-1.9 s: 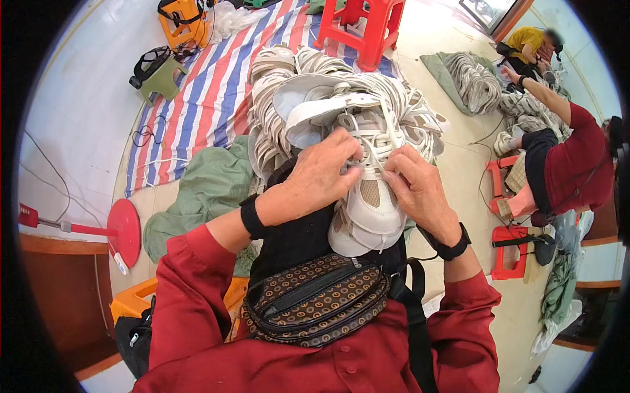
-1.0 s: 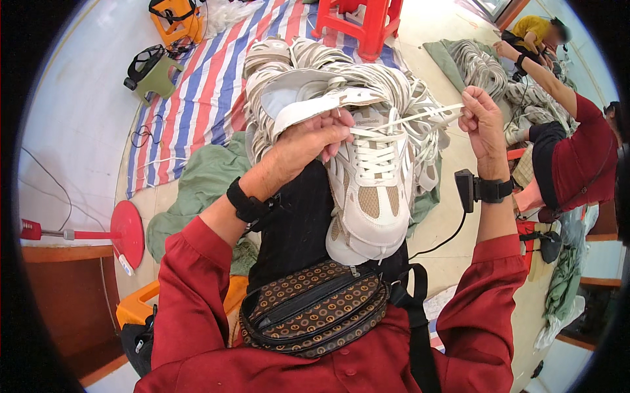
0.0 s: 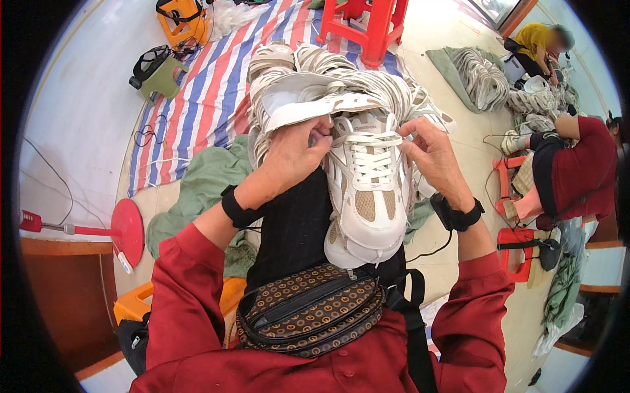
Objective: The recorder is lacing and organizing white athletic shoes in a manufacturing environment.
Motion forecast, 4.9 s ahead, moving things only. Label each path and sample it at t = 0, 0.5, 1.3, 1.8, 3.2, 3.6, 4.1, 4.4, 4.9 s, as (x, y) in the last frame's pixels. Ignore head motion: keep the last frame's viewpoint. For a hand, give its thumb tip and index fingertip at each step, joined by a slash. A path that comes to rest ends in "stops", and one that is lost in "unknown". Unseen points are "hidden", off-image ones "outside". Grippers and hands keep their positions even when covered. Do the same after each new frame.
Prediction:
left hand: (328, 140)/(328, 132) (342, 146)/(341, 132) (346, 137)/(338, 141) (330, 149)/(328, 136) (330, 144)/(328, 142) (333, 145)/(331, 142) (334, 147)/(341, 129) (338, 147)/(353, 123) (337, 146)/(354, 123)
right hand: (403, 146)/(403, 135) (407, 135)/(408, 126) (404, 144)/(406, 142) (413, 144)/(415, 136) (457, 96)/(454, 91) (480, 81)/(473, 79) (466, 93)/(465, 84) (415, 118)/(410, 109) (387, 128)/(387, 126)

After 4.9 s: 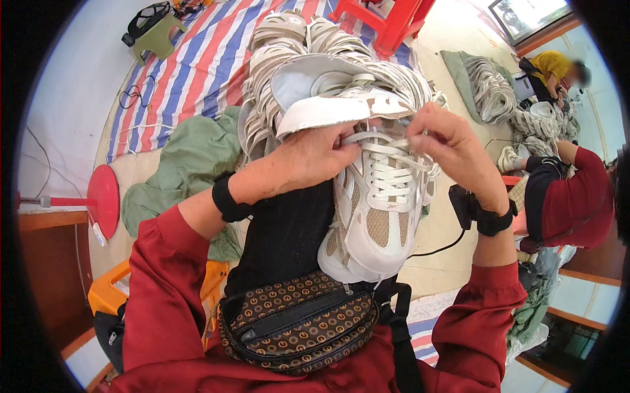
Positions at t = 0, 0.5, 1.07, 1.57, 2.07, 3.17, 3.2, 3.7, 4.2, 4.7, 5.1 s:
white and tan laced shoe upper: (385, 204) (395, 191) (393, 184) (392, 182) (390, 187) (375, 211) (375, 210) (372, 212) stops
left hand: (352, 148)/(377, 124) (364, 145)/(379, 132) (369, 141)/(382, 132) (367, 137)/(373, 127) (365, 143)/(361, 130) (360, 172)/(369, 156) (361, 169)/(372, 153) (371, 147)/(365, 145) (367, 152)/(356, 150) (372, 159)/(371, 151) (365, 156)/(359, 147)
right hand: (415, 141)/(414, 137) (417, 114)/(411, 118) (419, 136)/(413, 124) (424, 134)/(429, 133) (432, 127)/(433, 144) (442, 140)/(436, 157) (440, 140)/(434, 158) (431, 150)/(429, 162) (417, 187)/(420, 189) (440, 141)/(436, 157) (434, 141)/(432, 157)

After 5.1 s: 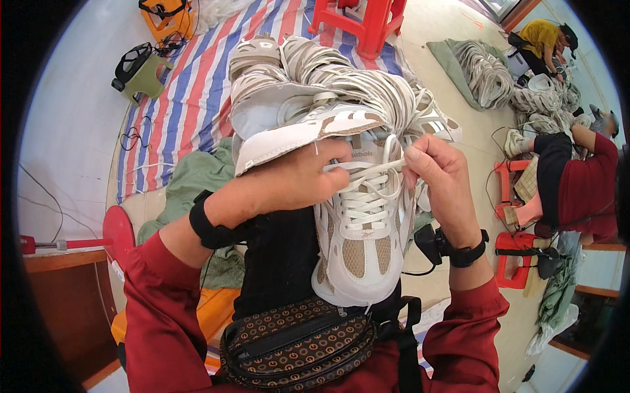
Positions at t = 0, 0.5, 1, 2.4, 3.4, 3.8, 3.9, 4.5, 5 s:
white and tan laced shoe upper: (364, 228) (362, 225) (364, 221) (368, 204) (363, 205) (366, 207) (366, 207) (371, 207) (378, 209)
white shoelace: (365, 183) (365, 180) (363, 177) (365, 166) (362, 170) (363, 178) stops
left hand: (340, 178)/(334, 169) (349, 171)/(342, 158) (319, 175)/(336, 153) (198, 212)/(196, 213) (210, 216)/(214, 210) (286, 202)/(296, 194) (304, 189)/(310, 181) (319, 157)/(324, 151) (317, 161)/(325, 151)
right hand: (409, 150)/(410, 168) (409, 151)/(411, 167) (408, 166)/(409, 157) (477, 208)/(475, 206) (417, 146)/(415, 143) (405, 147)/(405, 138) (405, 147)/(403, 140) (400, 151)/(399, 141) (399, 151)/(400, 144)

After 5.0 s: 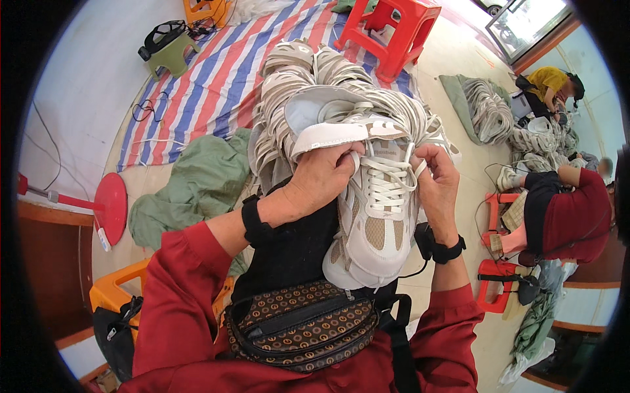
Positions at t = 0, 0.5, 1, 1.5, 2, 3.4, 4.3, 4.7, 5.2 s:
white and tan laced shoe upper: (382, 214) (384, 216) (382, 216) (380, 215) (357, 212) (357, 224) (381, 218) stops
white shoelace: (387, 175) (388, 175) (386, 177) (386, 177) (366, 186) (360, 196) (387, 174) stops
left hand: (349, 156)/(357, 149) (352, 159)/(360, 153) (355, 161)/(365, 152) (355, 157)/(359, 151) (337, 156)/(337, 153) (338, 165)/(338, 170) (354, 165)/(353, 165) (354, 166)/(356, 162) (350, 155)/(363, 150)
right hand: (415, 160)/(416, 155) (416, 160)/(417, 155) (414, 161)/(416, 156) (417, 163)/(416, 153) (384, 156)/(380, 155) (365, 168)/(366, 166) (482, 164)/(483, 164) (476, 166)/(477, 168) (460, 166)/(459, 159)

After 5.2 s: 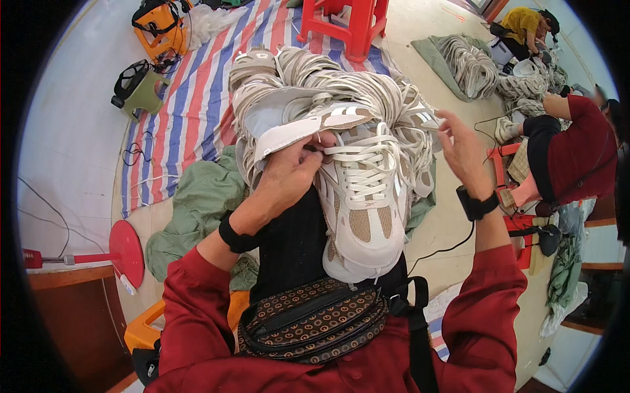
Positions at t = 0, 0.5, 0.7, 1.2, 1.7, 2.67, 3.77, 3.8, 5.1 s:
white shoelace: (363, 160) (362, 160) (363, 160) (362, 162) (362, 157) (361, 157) (359, 145) stops
left hand: (319, 152)/(332, 144) (355, 132)/(364, 132) (365, 142)/(372, 137) (366, 145)/(367, 143) (305, 163)/(304, 159) (231, 215)/(231, 201) (253, 248)/(248, 228) (253, 248)/(247, 229) (237, 250)/(234, 238)
right hand: (444, 132)/(441, 124) (393, 147)/(387, 138) (392, 142)/(391, 137) (390, 132)/(387, 142) (409, 116)/(391, 126) (390, 146)/(387, 140) (394, 261)/(397, 257) (394, 262)/(397, 258) (395, 255)/(397, 253)

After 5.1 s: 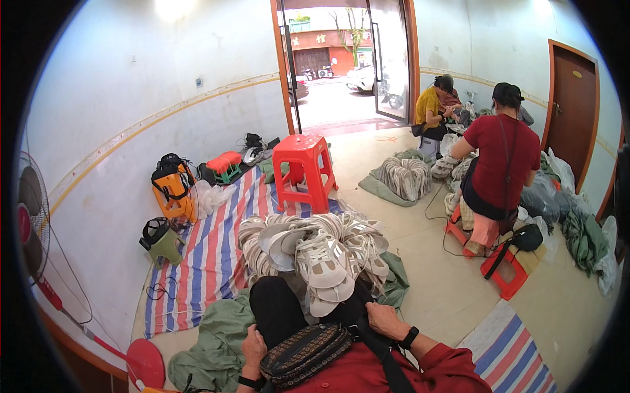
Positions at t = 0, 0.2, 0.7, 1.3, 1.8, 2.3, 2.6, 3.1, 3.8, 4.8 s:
white and tan laced shoe upper: (323, 263) (323, 263) (323, 263) (323, 263) (323, 263) (324, 263) (326, 264) (318, 265) (315, 246) (300, 262)
bunch of white shoe uppers with grey lining: (282, 244) (282, 244) (282, 244) (282, 244) (282, 244) (282, 244) (282, 244) (280, 239) (300, 214) (297, 221)
left hand: (257, 332)/(255, 325) (256, 333)/(253, 326) (244, 338)/(242, 332) (245, 318)/(239, 304) (276, 257)/(270, 232) (335, 284)/(339, 268) (311, 268)/(314, 248) (267, 241)/(257, 224) (285, 222)/(283, 207) (286, 227)/(286, 216)
right hand: (370, 311)/(372, 310) (370, 310)/(372, 310) (369, 310)/(371, 309) (371, 296)/(370, 298) (352, 269)/(350, 268) (347, 259)/(347, 256) (348, 261)/(348, 254) (349, 270)/(345, 252) (341, 238)/(340, 232) (334, 245)/(329, 238)

